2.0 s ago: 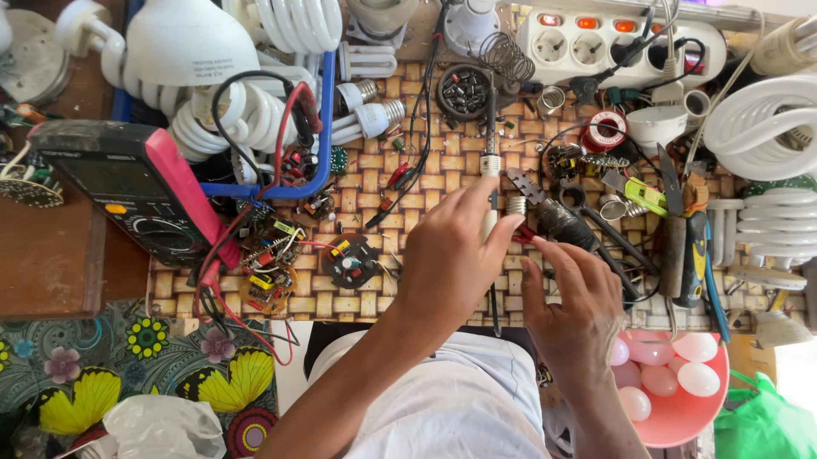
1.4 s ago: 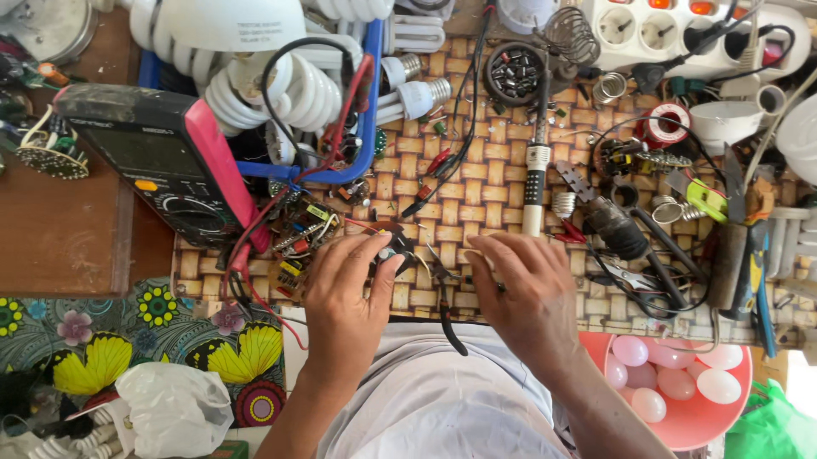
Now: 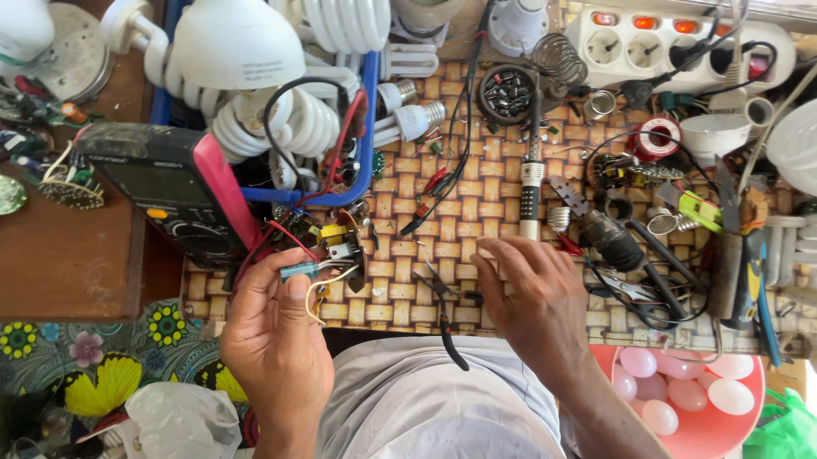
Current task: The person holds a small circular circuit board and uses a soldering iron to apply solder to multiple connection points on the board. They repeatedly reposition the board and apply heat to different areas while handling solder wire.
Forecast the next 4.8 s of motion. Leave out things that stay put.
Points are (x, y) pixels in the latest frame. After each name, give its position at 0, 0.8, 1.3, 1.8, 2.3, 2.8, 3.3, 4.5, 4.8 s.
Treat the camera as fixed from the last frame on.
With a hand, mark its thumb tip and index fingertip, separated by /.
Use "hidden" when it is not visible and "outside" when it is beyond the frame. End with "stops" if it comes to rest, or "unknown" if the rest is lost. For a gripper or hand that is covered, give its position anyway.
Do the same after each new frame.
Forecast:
round circuit board with yellow transformer and teal capacitor: (337, 255) (435, 238) (456, 239) (454, 239) (465, 239) (477, 259) (436, 287) (397, 276) (418, 277)
dark tool with thick tape-wrapped handle and metal jaws: (605, 235) (605, 235) (627, 229) (693, 235) (683, 237) stops
left hand: (296, 279)/(291, 255) (402, 250)/(398, 233) (429, 254)/(428, 238) (428, 251)/(425, 235) (446, 263)/(444, 243) (475, 303)/(467, 276) (421, 300)/(426, 272) (393, 294)/(394, 254) (416, 305)/(399, 260)
right hand: (472, 259)/(479, 248) (550, 247)/(559, 228) (610, 244)/(640, 213) (687, 240)/(715, 224) (661, 246)/(688, 232) (504, 282)/(497, 251) (473, 301)/(464, 268) (441, 233)/(443, 227) (471, 276)/(470, 256)

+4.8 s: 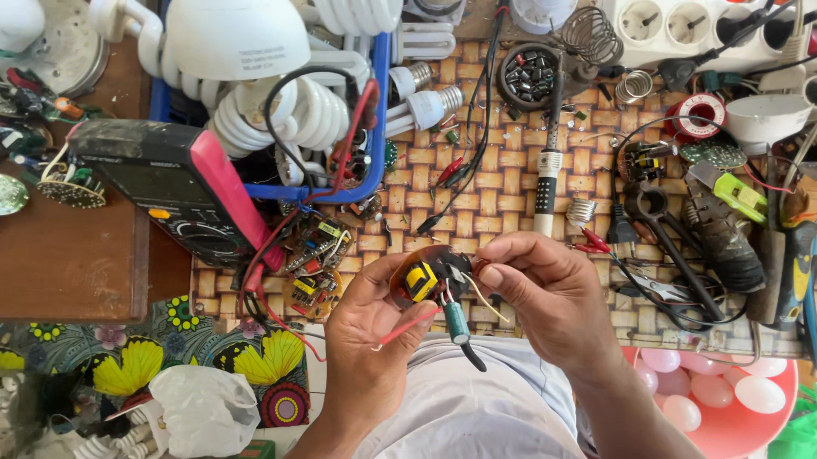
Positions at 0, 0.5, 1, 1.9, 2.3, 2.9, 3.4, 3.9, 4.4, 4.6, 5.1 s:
round circuit board with yellow transformer and teal capacitor: (433, 279) (460, 287) (455, 280) (469, 289) (476, 297) (495, 313) (453, 282) (458, 285) stops
left hand: (432, 311)/(413, 261) (468, 326)/(449, 264) (419, 290)/(432, 257) (446, 318)/(440, 280) (463, 328)/(456, 302) (503, 345)/(506, 331) (422, 294)/(427, 271) (429, 296)/(425, 273) (436, 300)/(426, 287) stops
right hand: (490, 277)/(489, 255) (506, 283)/(510, 256) (512, 286)/(518, 265) (512, 281)/(509, 259) (507, 281)/(509, 260) (520, 273)/(517, 262) (513, 288)/(519, 264) (510, 289)/(513, 273) (507, 283)/(514, 267) stops

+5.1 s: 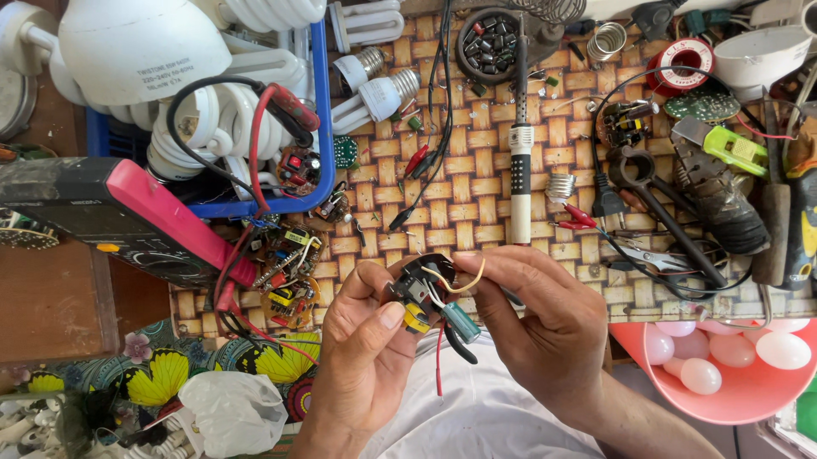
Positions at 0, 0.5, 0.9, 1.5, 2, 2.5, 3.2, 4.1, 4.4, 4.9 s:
round circuit board with yellow transformer and teal capacitor: (423, 289) (425, 290) (430, 294) (439, 311) (451, 313) (450, 321) (451, 318) (448, 318) (443, 307) (435, 308)
left hand: (399, 310)/(390, 293) (401, 314)/(392, 296) (408, 318)/(413, 260) (427, 337)/(429, 291) (441, 351)/(449, 308) (463, 370)/(453, 296) (481, 346)/(433, 283) (457, 315)/(449, 278) (455, 307)/(448, 274) (455, 307)/(450, 266)
right hand: (472, 278)/(467, 259) (469, 280)/(461, 263) (467, 287)/(464, 266) (476, 295)/(465, 282) (488, 299)/(479, 287) (489, 307)/(483, 293) (474, 344)/(462, 291) (484, 306)/(481, 284) (480, 290)/(484, 273) (472, 292)/(475, 277)

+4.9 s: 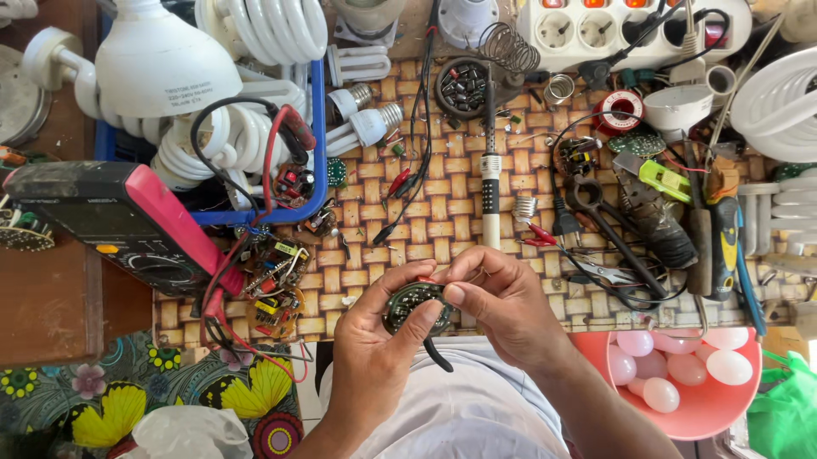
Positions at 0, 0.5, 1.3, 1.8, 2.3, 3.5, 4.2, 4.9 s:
round circuit board with yellow transformer and teal capacitor: (417, 309) (343, 289) (468, 259) (527, 214) (500, 188) (331, 274) (365, 245) (361, 256)
red spool of solder wire: (619, 112) (619, 112) (619, 112) (619, 112) (629, 87) (388, 272) stops
left hand: (435, 305)/(431, 270) (360, 283)/(352, 250) (484, 250)/(484, 225) (542, 206)/(538, 180) (523, 176)/(526, 156) (338, 263)/(339, 243) (369, 232)/(363, 210) (370, 242)/(364, 221)
right hand: (450, 294)/(453, 282) (498, 236)/(496, 217) (812, 247)/(814, 238) (695, 123)/(690, 114) (643, 81)/(648, 80) (449, 242)/(440, 226) (416, 249)/(410, 251) (446, 220)/(444, 221)

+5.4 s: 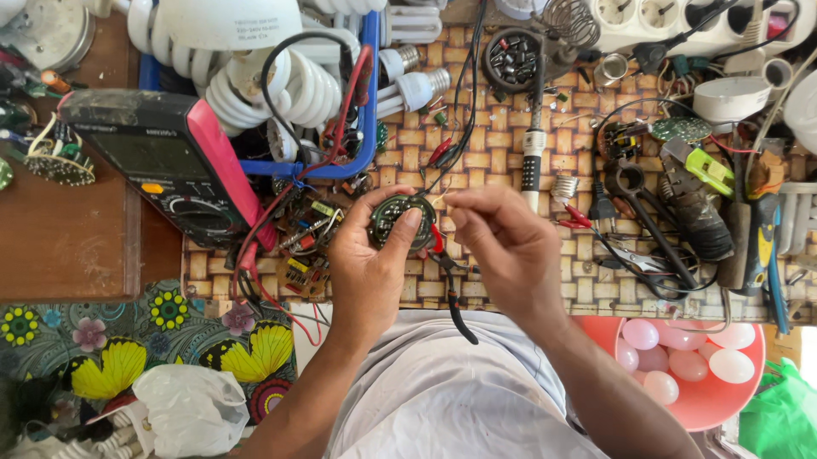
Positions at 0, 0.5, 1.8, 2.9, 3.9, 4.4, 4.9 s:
round circuit board with yellow transformer and teal capacitor: (403, 222) (416, 225) (412, 221) (416, 219) (417, 219) (413, 203) (423, 183)
soldering iron with white and black handle: (534, 143) (534, 143) (534, 143) (534, 143) (534, 143) (538, 142) (535, 162)
left hand: (415, 215)/(409, 193) (426, 214)/(420, 196) (426, 211)/(420, 194) (430, 211)/(427, 187) (432, 212)/(432, 192) (423, 201)/(425, 177) (433, 183)/(436, 159)
right hand: (463, 210)/(454, 203) (441, 226)/(440, 221) (450, 220)/(439, 218) (454, 214)/(444, 222) (457, 214)/(449, 208) (519, 179)/(550, 154) (536, 200)/(558, 167)

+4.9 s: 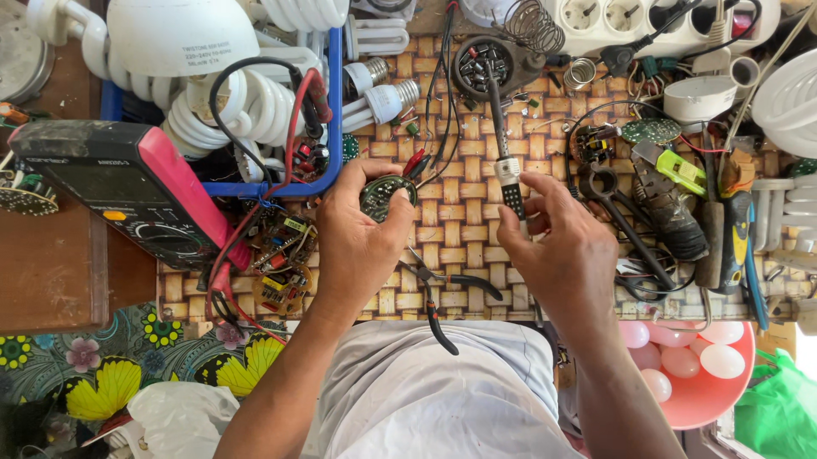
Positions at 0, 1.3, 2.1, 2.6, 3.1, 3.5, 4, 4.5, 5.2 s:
soldering iron with white and black handle: (507, 171) (553, 191) (535, 248) (531, 246) (527, 248) (523, 248) (523, 249) (529, 249) (531, 248)
left hand: (399, 199)/(400, 175) (409, 184)/(407, 154) (399, 201)/(402, 180) (399, 200)/(403, 177) (396, 201)/(400, 181) (394, 204)/(397, 184) (398, 202)/(401, 188) stops
right hand: (507, 209)/(526, 177) (553, 220)/(572, 196) (536, 269)/(565, 254) (534, 267)/(559, 252) (529, 267)/(555, 252) (524, 270)/(551, 253) (518, 269)/(551, 256) (533, 263)/(555, 256) (530, 266)/(553, 257)

